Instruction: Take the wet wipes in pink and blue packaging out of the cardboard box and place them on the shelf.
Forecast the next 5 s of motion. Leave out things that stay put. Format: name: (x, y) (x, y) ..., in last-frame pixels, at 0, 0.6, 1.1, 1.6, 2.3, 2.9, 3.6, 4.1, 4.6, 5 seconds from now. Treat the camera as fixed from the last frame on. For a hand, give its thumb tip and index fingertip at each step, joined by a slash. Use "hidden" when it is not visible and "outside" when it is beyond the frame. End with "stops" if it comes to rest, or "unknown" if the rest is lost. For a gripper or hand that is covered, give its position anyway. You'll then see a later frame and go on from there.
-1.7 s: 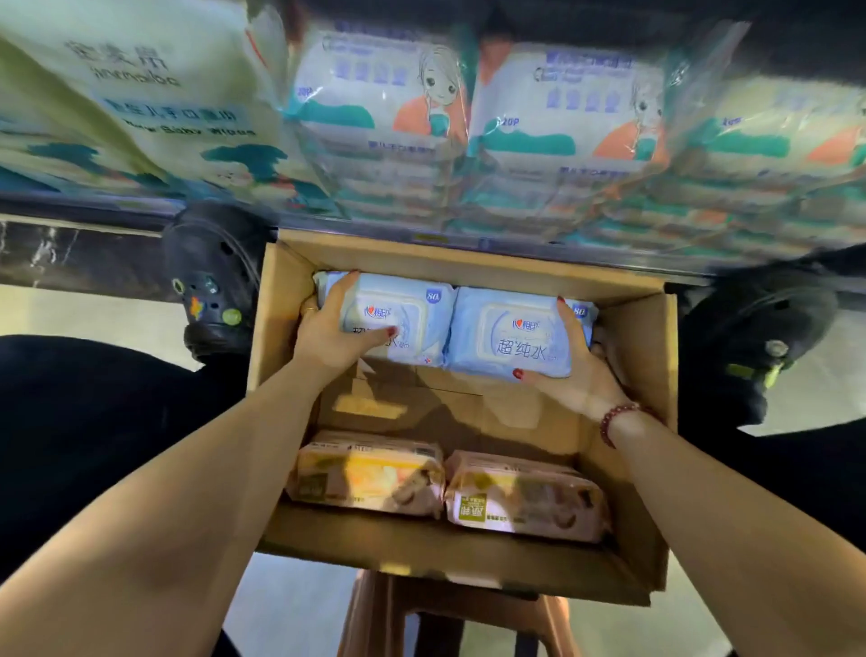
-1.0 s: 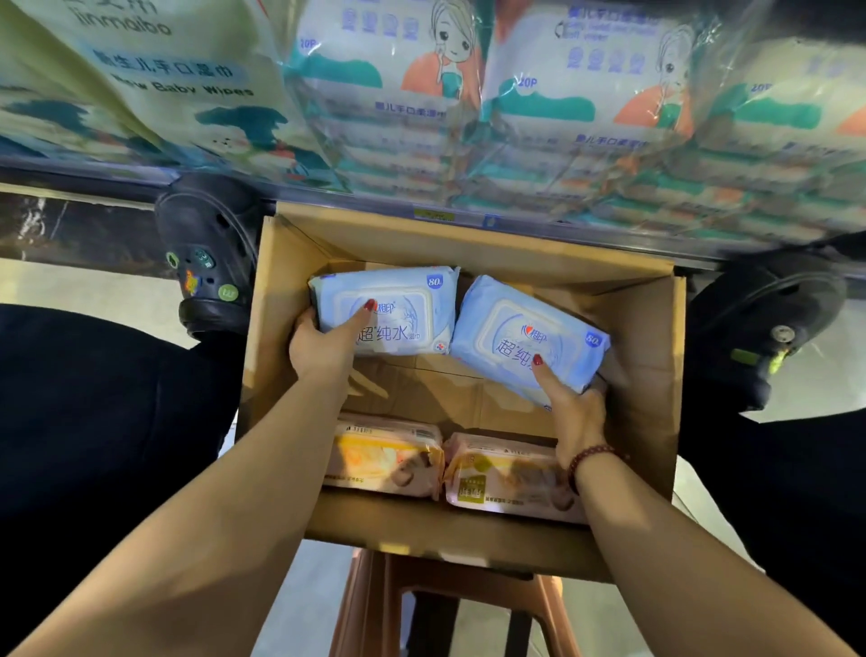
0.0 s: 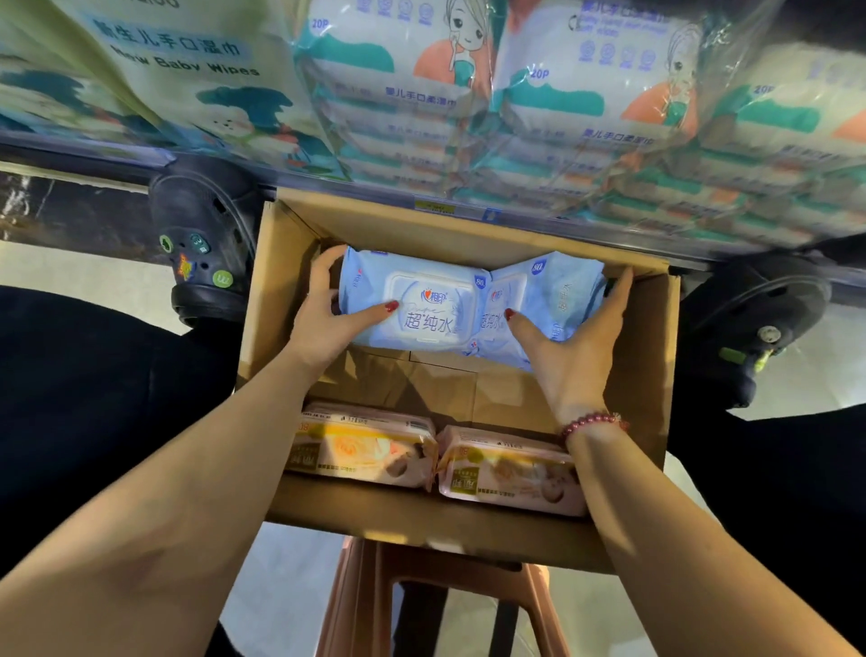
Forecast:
light blue wet wipes pack: (413, 303) (435, 301) (433, 321) (181, 471) hidden hidden hidden hidden hidden hidden
light blue wet wipes pack: (541, 312) (545, 312) (552, 322) (710, 413) hidden hidden hidden hidden hidden hidden
left hand: (400, 310)/(358, 252) (437, 314)/(396, 245) (436, 328)/(388, 272) (221, 377)/outside unknown
right hand: (513, 316)/(611, 270) (516, 327)/(615, 256) (536, 332)/(622, 261) (662, 380)/outside unknown

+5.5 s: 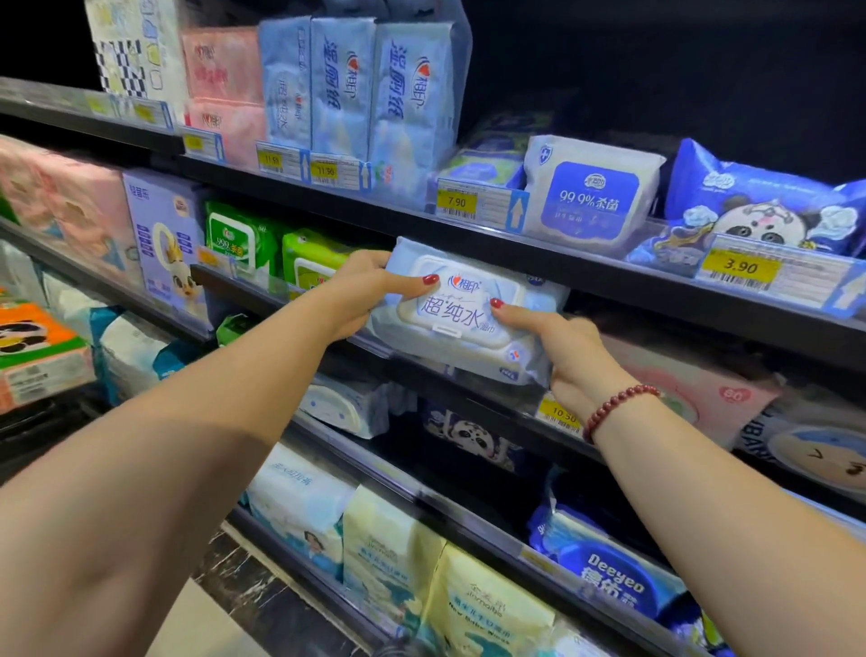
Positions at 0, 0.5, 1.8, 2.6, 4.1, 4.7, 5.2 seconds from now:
light blue wet wipes pack: (464, 310) (477, 302) (475, 341) stops
left hand: (438, 287)/(433, 277) (448, 277)/(426, 255) outside/(601, 552) outside outside outside outside
right hand: (484, 309)/(502, 324) (501, 293)/(516, 311) outside/(722, 593) outside outside outside outside

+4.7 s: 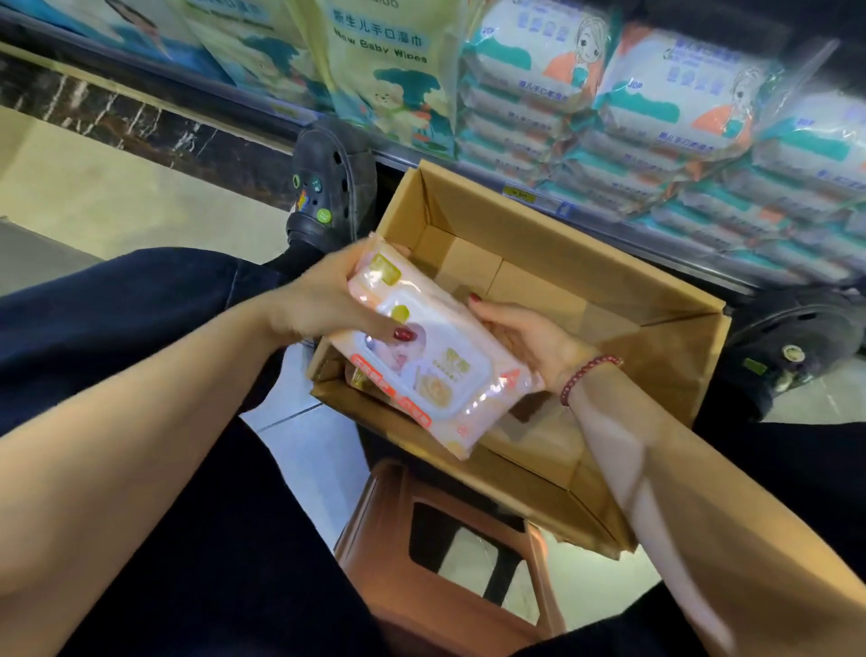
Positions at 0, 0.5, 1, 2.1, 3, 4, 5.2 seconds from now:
peach-pink baby wipes pack: (433, 350) (346, 263) (352, 262) (374, 237) hidden hidden hidden
peach-pink baby wipes pack: (360, 378) (411, 390) (440, 360) (588, 347) hidden hidden hidden
left hand: (397, 338)/(405, 266) (332, 268)/(316, 233) (333, 263)/(323, 231) (354, 236)/(299, 142) unknown
right hand: (462, 309)/(450, 331) (433, 420)/(447, 379) (469, 342)/(483, 336) (604, 335)/(644, 304) unknown

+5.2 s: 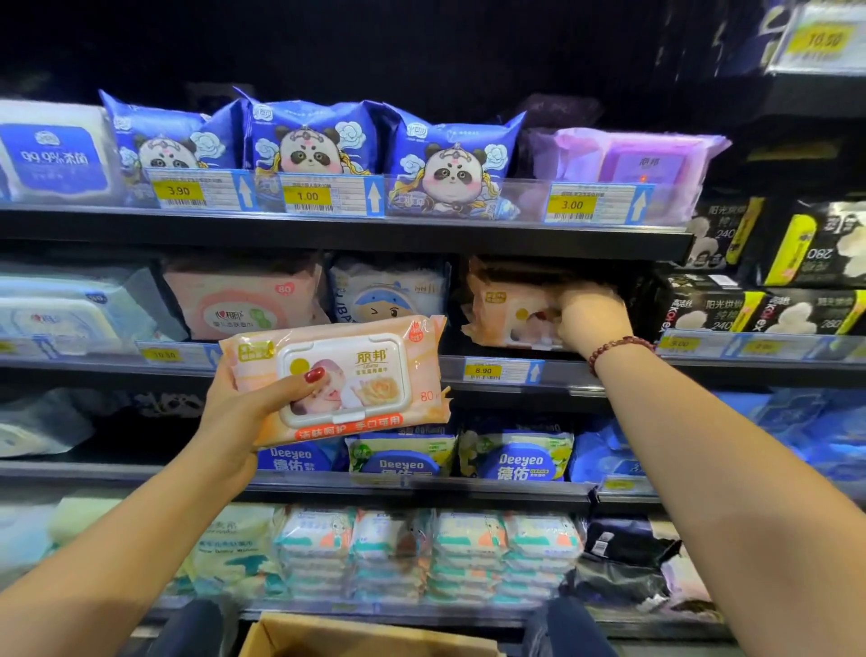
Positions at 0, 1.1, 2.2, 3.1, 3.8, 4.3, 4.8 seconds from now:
peach-pink baby wipes pack: (338, 379) (540, 317) (547, 331) (546, 341) stops
left hand: (311, 382)/(285, 341) (524, 320)/(496, 314) (519, 343)/(494, 314) (421, 258)/(425, 196) (418, 143)/(407, 91) (409, 151)/(406, 89) (393, 163)/(406, 103)
right hand: (563, 320)/(566, 307) (569, 329)/(610, 281) (581, 339)/(606, 307) (546, 244)/(570, 187) (448, 145)/(461, 106) (421, 175)/(443, 124) (412, 98)/(428, 136)

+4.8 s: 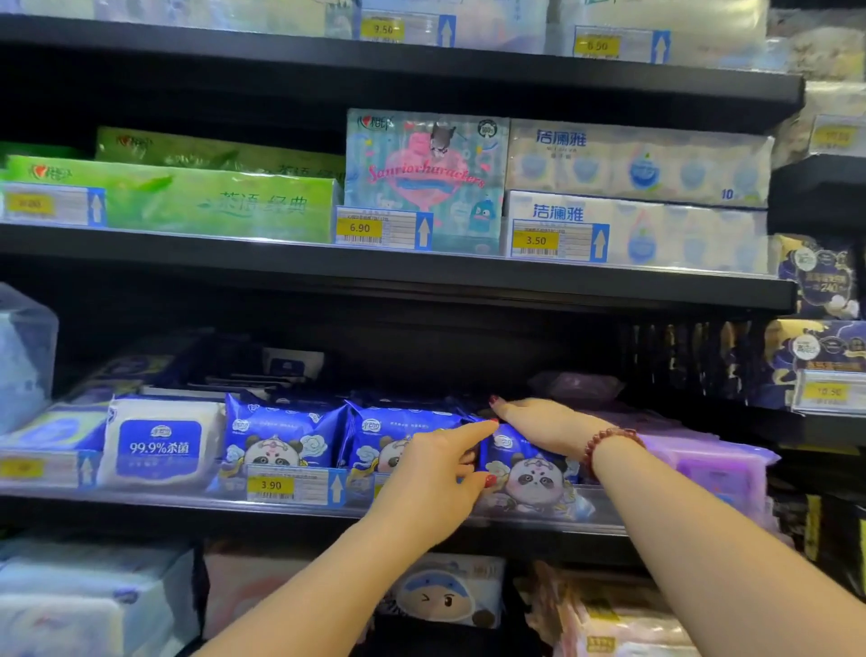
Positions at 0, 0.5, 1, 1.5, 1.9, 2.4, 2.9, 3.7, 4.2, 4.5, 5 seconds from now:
light blue wet wipes pack: (88, 603) (88, 603) (88, 603) (88, 603) (61, 616) (78, 589) (73, 601) stops
peach-pink baby wipes pack: (629, 637) (629, 637) (629, 637) (629, 637) (629, 637) (629, 637) (629, 637) (629, 637) (629, 637) (629, 637) (648, 651)
pink wipes pack with oval label: (250, 582) (250, 582) (250, 582) (250, 582) (250, 582) (250, 582) (262, 615) (275, 597) (283, 587) (305, 596) (305, 596)
left hand: (483, 468)/(493, 416) (367, 435)/(367, 395) (366, 438)/(363, 398) (108, 626)/(107, 574) (54, 635)/(39, 560) (78, 592)/(62, 536) (199, 641)/(206, 572) unknown
right hand: (486, 398)/(490, 419) (404, 421)/(410, 418) (400, 424)/(408, 411) (247, 609)/(249, 555) (82, 645)/(117, 559) (98, 606)/(132, 532) (295, 641)/(343, 582) unknown

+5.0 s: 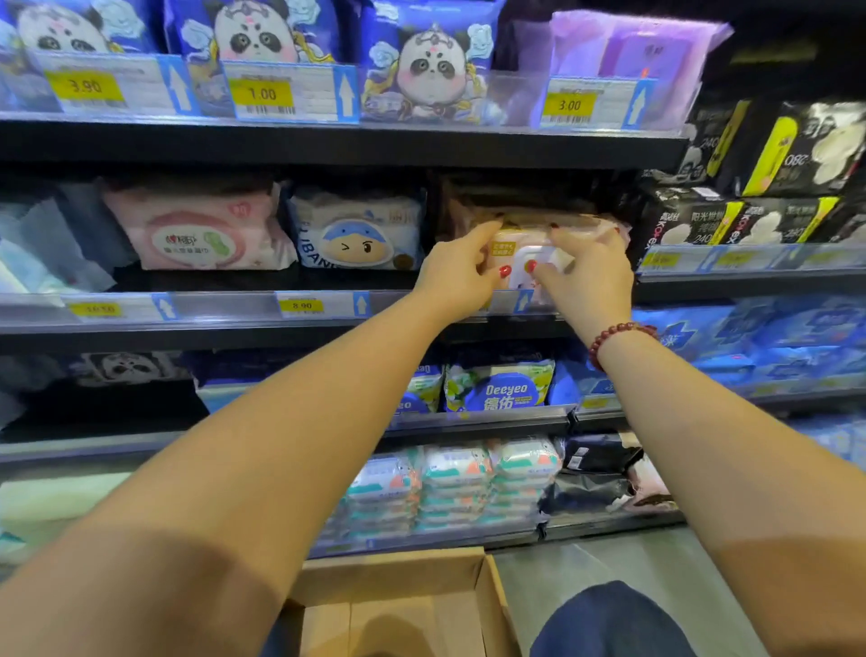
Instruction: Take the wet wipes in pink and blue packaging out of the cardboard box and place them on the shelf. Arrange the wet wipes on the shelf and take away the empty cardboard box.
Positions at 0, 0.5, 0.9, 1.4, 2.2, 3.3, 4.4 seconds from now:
peach-pink baby wipes pack: (539, 260) (525, 235) (525, 235) (525, 235) (525, 235) (525, 235) hidden
left hand: (502, 273)/(492, 222) (467, 267)/(478, 221) (211, 154)/(204, 100) (65, 34)/outside outside/(92, 16) (178, 16)/outside outside
right hand: (540, 260)/(554, 226) (519, 253)/(528, 218) (368, 86)/(371, 22) (221, 15)/outside (113, 33)/outside (404, 51)/(420, 13) outside

